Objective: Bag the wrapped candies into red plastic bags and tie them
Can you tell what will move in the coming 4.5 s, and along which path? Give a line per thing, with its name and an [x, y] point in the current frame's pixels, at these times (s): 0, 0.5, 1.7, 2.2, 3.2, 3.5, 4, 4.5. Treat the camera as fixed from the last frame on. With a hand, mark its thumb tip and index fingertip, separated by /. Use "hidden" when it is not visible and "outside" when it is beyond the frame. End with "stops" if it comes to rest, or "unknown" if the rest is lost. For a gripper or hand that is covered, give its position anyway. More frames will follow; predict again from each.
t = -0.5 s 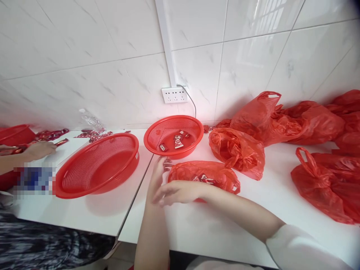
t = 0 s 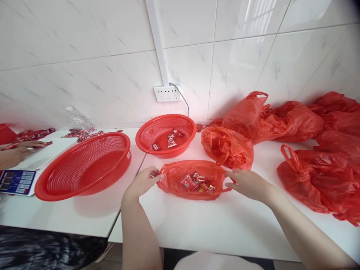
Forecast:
red plastic bag with candies: [193, 180] [199, 168] [196, 155] [209, 155] [214, 152] [217, 153] [216, 150] [212, 168]
left hand: [164, 178]/[160, 175] [146, 142]/[150, 135] [194, 133]/[201, 137] [202, 160]/[206, 166] [198, 142]/[210, 134] [193, 145]/[203, 140] [183, 150]/[175, 160] [189, 150]/[187, 147]
right hand: [229, 181]/[225, 180] [250, 148]/[247, 148] [220, 143]/[219, 144] [214, 142]/[210, 141] [207, 149]/[208, 150] [216, 148]/[229, 156] [234, 149]/[247, 157] [199, 182]/[198, 179]

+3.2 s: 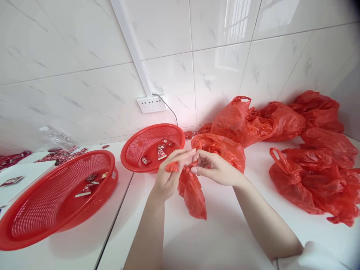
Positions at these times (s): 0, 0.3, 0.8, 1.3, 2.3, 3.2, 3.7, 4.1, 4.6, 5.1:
red plastic bag with candies: [191, 189] [197, 189] [198, 178] [200, 185] outside outside stops
red plastic bag: hidden hidden hidden hidden hidden [200, 161] [197, 167] [187, 153] [148, 169] [187, 169]
crumpled red plastic bag: hidden hidden hidden hidden hidden hidden [195, 205] [195, 205] [200, 198] [207, 162]
left hand: [182, 162]/[194, 152] [178, 165]/[189, 157] [169, 169]/[161, 181] [175, 168]/[175, 163] [175, 172]/[176, 170] [202, 179]/[192, 149] [176, 168]/[171, 174] [147, 158]/[148, 168] [123, 155]/[120, 156] [136, 173]/[141, 157]
right hand: [192, 169]/[194, 168] [202, 167]/[217, 174] [222, 163]/[236, 171] [192, 199]/[190, 196] outside [215, 162]/[220, 168] [217, 161]/[224, 161] [238, 136]/[246, 140] [203, 233]/[193, 216] [216, 155]/[216, 167]

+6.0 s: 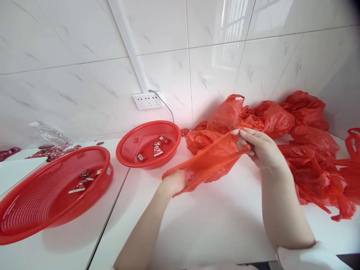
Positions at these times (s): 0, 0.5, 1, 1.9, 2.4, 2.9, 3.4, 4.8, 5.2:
red plastic colander basket: [148, 144] [148, 144] [148, 144] [149, 144] [148, 134] [163, 124] [162, 125] [158, 125] [158, 126]
red plastic bag: [207, 161] [192, 186] [178, 192] [184, 189] stops
large red and white candy packet: [157, 149] [157, 149] [157, 149] [157, 149] [159, 150] [175, 154] [174, 155] [170, 155] [170, 155]
dark red candy with white label: [141, 157] [141, 157] [141, 157] [141, 157] [138, 153] [166, 156] [165, 157] hidden hidden
small dark wrapped candy: hidden hidden hidden hidden hidden hidden [183, 161] [182, 187] [182, 187]
left hand: [189, 186]/[188, 186] [171, 192]/[179, 192] [179, 187]/[173, 185] [151, 161]/[158, 160] [160, 168]/[161, 164] [170, 172]/[173, 166] [170, 171]/[173, 165] [168, 170]/[171, 164] [168, 171]/[171, 167]

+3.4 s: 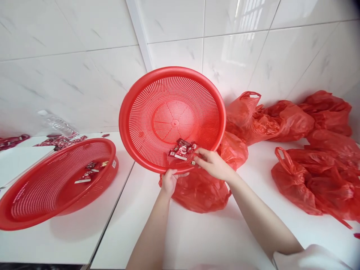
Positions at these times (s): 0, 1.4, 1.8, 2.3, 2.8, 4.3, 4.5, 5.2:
red plastic colander basket: [172, 120] [167, 120] [167, 121] [178, 120] [183, 121] [173, 119] [177, 120] [183, 122]
large red and white candy packet: [182, 152] [177, 152] [177, 152] [179, 155] [180, 156] [180, 159] [182, 159] [187, 164]
candy with round white label: hidden hidden hidden hidden hidden hidden [196, 175] [191, 196]
candy with round pink label: [194, 146] [191, 145] [191, 146] [190, 151] [192, 154] [198, 186] stops
small dark wrapped candy: [193, 160] [189, 187] stops
right hand: [194, 158]/[192, 159] [192, 166]/[187, 162] [191, 177]/[186, 173] [190, 172]/[190, 155] [191, 174]/[188, 161] unknown

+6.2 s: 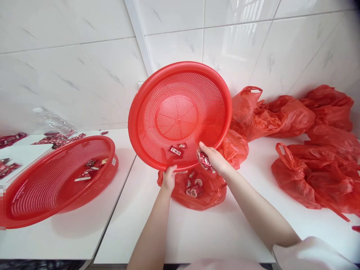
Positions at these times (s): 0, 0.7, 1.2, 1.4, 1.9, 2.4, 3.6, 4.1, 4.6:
red plastic colander basket: [180, 117] [180, 118] [206, 121] [201, 119] [196, 119] [202, 122] [174, 125] stops
large red and white candy packet: [205, 161] [197, 173] [189, 194] stops
dark red candy with white label: [175, 151] [175, 151] [189, 155] [197, 151] [202, 157] [195, 192] stops
small red wrapped candy: [182, 146] [182, 145] [189, 147] [192, 148] [192, 150] [194, 155] [191, 178] stops
left hand: [176, 165]/[176, 157] [176, 164]/[177, 156] [187, 169]/[187, 164] [185, 169]/[188, 167] [182, 167]/[185, 165] [183, 168]/[185, 167] [174, 163]/[175, 164] stops
right hand: [199, 142]/[200, 158] [190, 158]/[201, 168] [195, 155]/[188, 149] [200, 152]/[195, 150] [202, 155]/[199, 158] [195, 158]/[189, 152] unknown

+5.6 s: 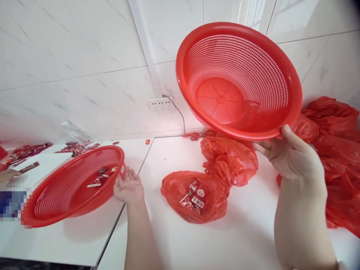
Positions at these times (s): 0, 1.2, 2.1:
red plastic colander basket: [74, 185] [153, 145] [158, 146]
red plastic colander basket: [238, 83] [245, 84] [64, 226]
left hand: [118, 178]/[120, 172] [147, 167]/[152, 164] [163, 163]/[169, 163]
right hand: [283, 125]/[266, 120] [292, 124]/[286, 134] [133, 205]/[131, 215]

